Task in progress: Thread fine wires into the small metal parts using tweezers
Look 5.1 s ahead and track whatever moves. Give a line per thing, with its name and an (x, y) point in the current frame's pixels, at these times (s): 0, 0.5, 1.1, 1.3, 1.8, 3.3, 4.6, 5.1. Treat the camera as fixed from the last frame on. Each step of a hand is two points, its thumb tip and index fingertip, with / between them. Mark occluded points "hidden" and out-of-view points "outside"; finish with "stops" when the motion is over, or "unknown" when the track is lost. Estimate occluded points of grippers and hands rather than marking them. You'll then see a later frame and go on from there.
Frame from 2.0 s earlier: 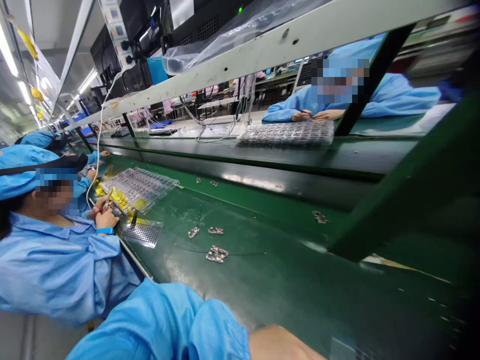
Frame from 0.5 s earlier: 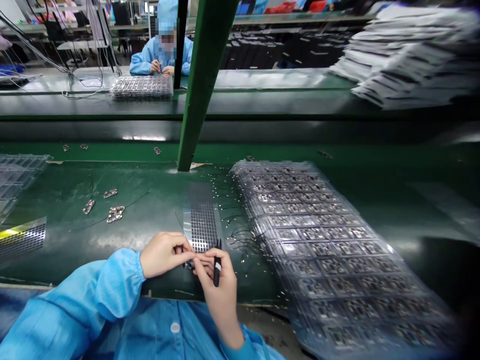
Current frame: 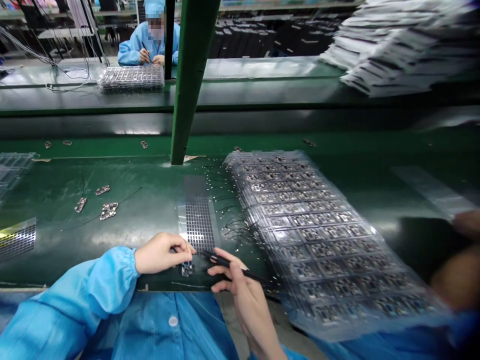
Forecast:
black tweezers: (234, 268) (227, 262) (228, 268) (226, 268) (226, 268) (219, 259) (215, 265) (211, 252)
small circuit board with fine wire: (187, 268) (184, 265) (186, 270) (185, 270) (185, 269) (182, 260) (183, 257) (184, 256)
left hand: (191, 256)/(187, 261) (188, 255)/(182, 260) (191, 261)/(186, 267) (190, 261)/(185, 267) (191, 261)/(185, 266) (190, 250)/(184, 255) (190, 247)/(187, 251) (189, 251)/(193, 253)
right hand: (231, 259)/(216, 249) (210, 254)/(213, 259) (206, 260)/(212, 268) (206, 260)/(212, 269) (210, 260)/(214, 269) (206, 251)/(209, 258) (201, 252)/(198, 243) (194, 255)/(197, 248)

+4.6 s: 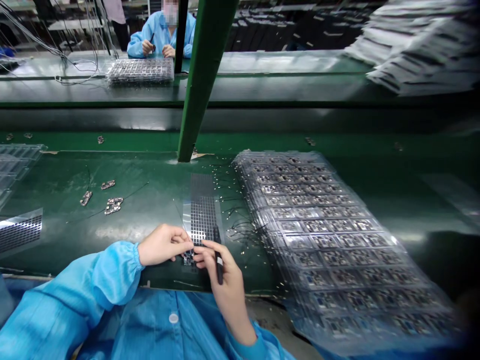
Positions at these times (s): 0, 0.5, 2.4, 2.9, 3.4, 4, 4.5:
black tweezers: (219, 266) (216, 253) hidden hidden (226, 256) (218, 262) (226, 265)
small circuit board with fine wire: (189, 258) (189, 257) (145, 147) (95, 129) stops
left hand: (194, 246)/(190, 250) (192, 251)/(197, 252) (149, 150)/(148, 151) (165, 154)/(164, 154) (152, 143)/(147, 137) (117, 217)/(114, 206) (114, 213)/(116, 216)

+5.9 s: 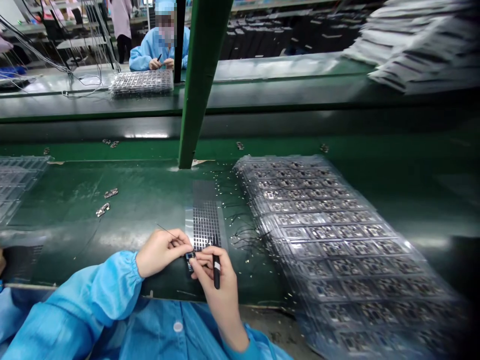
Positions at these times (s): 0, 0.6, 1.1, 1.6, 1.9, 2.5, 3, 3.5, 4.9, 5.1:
black tweezers: (216, 264) (219, 264) (216, 263) (238, 274) (245, 290) (236, 285) (236, 284) (237, 284) (228, 272) (228, 273)
small circuit board with fine wire: (191, 261) (193, 263) (191, 262) (187, 255) (187, 278) (194, 288) (194, 285) (194, 285) (190, 275) (190, 276)
left hand: (192, 247)/(189, 249) (192, 251)/(191, 252) (193, 249)/(192, 252) (189, 243)/(188, 247) (193, 264)/(189, 268) (201, 276)/(198, 284) (201, 275)/(198, 282) (202, 275)/(197, 282) (194, 262)/(191, 266) (194, 262)/(191, 266)
right hand: (194, 258)/(202, 254) (199, 256)/(203, 252) (200, 256)/(202, 251) (228, 257)/(220, 247) (230, 275)/(219, 265) (216, 274)/(220, 282) (215, 273)/(221, 284) (218, 274)/(224, 285) (212, 262)/(218, 270) (213, 262)/(217, 270)

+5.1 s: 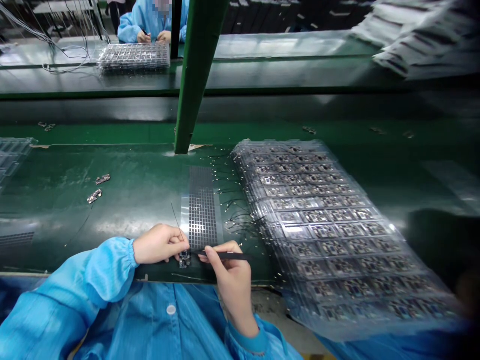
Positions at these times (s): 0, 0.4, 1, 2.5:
left hand: (189, 247)/(185, 251) (189, 247)/(186, 251) (189, 247)/(186, 251) (187, 248)/(195, 240)
right hand: (207, 246)/(211, 254) (207, 246)/(211, 254) (207, 247)/(212, 255) (194, 250)/(199, 245)

